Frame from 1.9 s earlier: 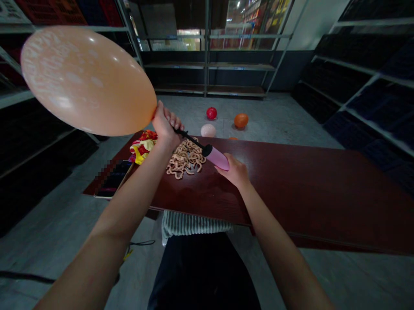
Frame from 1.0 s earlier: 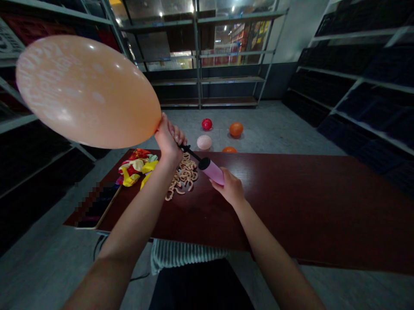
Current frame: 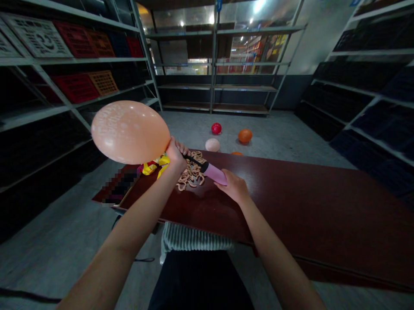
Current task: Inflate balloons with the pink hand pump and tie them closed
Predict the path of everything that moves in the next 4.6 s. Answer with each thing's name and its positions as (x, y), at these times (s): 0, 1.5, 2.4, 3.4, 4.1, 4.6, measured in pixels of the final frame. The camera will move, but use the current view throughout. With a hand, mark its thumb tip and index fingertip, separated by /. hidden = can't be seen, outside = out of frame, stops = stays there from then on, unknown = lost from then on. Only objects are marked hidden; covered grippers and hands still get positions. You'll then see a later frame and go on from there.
peach Happy Birthday balloon: (131, 132) (123, 125) (151, 141) (138, 121) (125, 133) (93, 107)
left hand: (176, 135)/(176, 148) (167, 133)/(169, 144) (193, 143)/(198, 155) (183, 134)/(188, 148) (170, 140)/(173, 151) (159, 119)/(167, 135)

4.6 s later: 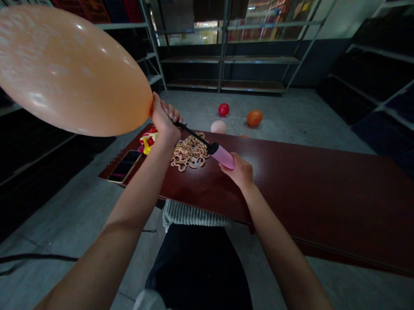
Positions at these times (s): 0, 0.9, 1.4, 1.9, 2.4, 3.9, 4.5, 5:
peach Happy Birthday balloon: (72, 73) (113, 114) (90, 67) (151, 92) (120, 115) (119, 118) (112, 68) (140, 101)
left hand: (153, 92)/(162, 111) (165, 120)/(168, 133) (157, 85)/(165, 107) (197, 111)/(201, 130) (168, 119)/(168, 130) (168, 122)/(167, 133) (186, 91)/(192, 109) (192, 116)/(196, 131)
right hand: (220, 164)/(227, 156) (218, 167)/(223, 158) (220, 163)/(226, 155) (222, 162)/(229, 154) (217, 165)/(223, 158) (221, 167)/(227, 158) (227, 160)/(235, 153) (223, 161)/(230, 154)

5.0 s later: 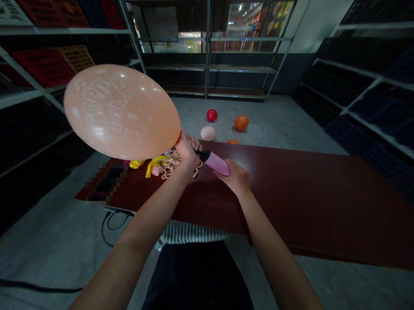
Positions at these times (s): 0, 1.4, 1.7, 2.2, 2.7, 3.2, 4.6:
peach Happy Birthday balloon: (122, 112) (134, 123) (113, 135) (45, 87) (152, 106) (105, 132) (111, 122)
pink hand pump: (215, 162) (212, 163) (207, 166) (208, 165) (219, 159) (209, 166) (210, 164)
left hand: (182, 126)/(186, 142) (181, 131)/(186, 146) (166, 136)/(167, 148) (133, 109)/(139, 126) (195, 122)/(198, 136) (165, 131)/(168, 145) (171, 133)/(173, 145)

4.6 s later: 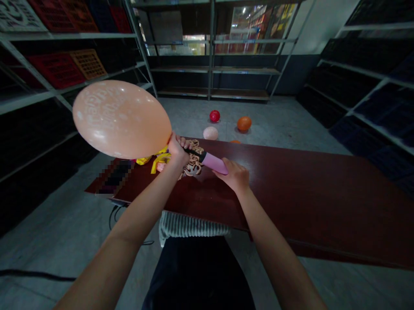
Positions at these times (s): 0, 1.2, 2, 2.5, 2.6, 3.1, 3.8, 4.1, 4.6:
peach Happy Birthday balloon: (122, 120) (162, 88) (48, 111) (124, 81) (151, 84) (139, 114) (64, 54) (135, 55) (145, 99)
pink hand pump: (212, 162) (226, 155) (208, 164) (220, 155) (222, 155) (214, 160) (216, 159) (225, 154) (216, 158)
left hand: (176, 131)/(178, 143) (209, 111)/(211, 129) (140, 116)/(143, 132) (182, 102)/(189, 118) (196, 109)/(200, 125) (184, 128)/(185, 140) (157, 93)/(162, 113) (198, 100)/(200, 116) (191, 123)/(191, 135)
right hand: (215, 170)/(222, 161) (224, 164)/(232, 157) (212, 173)/(219, 162) (219, 165)/(227, 159) (220, 164)/(228, 158) (215, 169)/(222, 161) (217, 168)/(224, 160) (222, 164)/(230, 158) (216, 168)/(223, 159)

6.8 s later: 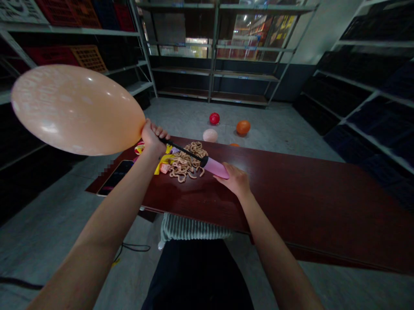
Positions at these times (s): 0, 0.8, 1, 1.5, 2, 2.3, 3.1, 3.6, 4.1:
peach Happy Birthday balloon: (78, 110) (165, 98) (150, 104) (82, 114) (146, 66) (158, 92) (68, 105) (156, 78) (137, 120)
pink hand pump: (213, 166) (229, 157) (220, 162) (213, 166) (230, 156) (227, 158) (214, 165) (227, 157) (218, 163)
left hand: (149, 119)/(152, 131) (210, 122)/(209, 134) (196, 130)/(193, 140) (154, 121)/(155, 132) (203, 106)/(204, 122) (207, 123)/(206, 135) (152, 115)/(156, 128) (205, 114)/(207, 129) (188, 130)/(189, 142)
right hand: (216, 175)/(222, 164) (223, 167)/(231, 161) (218, 171)/(225, 163) (216, 175)/(221, 165) (224, 167)/(232, 161) (222, 168)/(230, 161) (217, 174)/(223, 164) (225, 167)/(232, 161) (217, 172)/(225, 163)

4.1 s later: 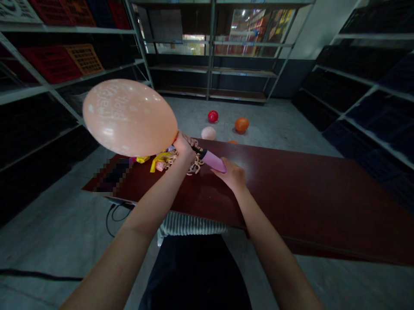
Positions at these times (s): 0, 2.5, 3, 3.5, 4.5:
peach Happy Birthday balloon: (130, 118) (241, 114) (229, 114) (231, 120) (245, 119)
left hand: (183, 128)/(184, 140) (213, 140)/(214, 143) (214, 146)/(213, 149) (219, 147)/(217, 146) (204, 129)/(204, 130)
right hand: (213, 169)/(220, 160) (215, 136)/(211, 129) (219, 145)/(215, 143) (219, 145)/(215, 145) (231, 135)/(229, 137)

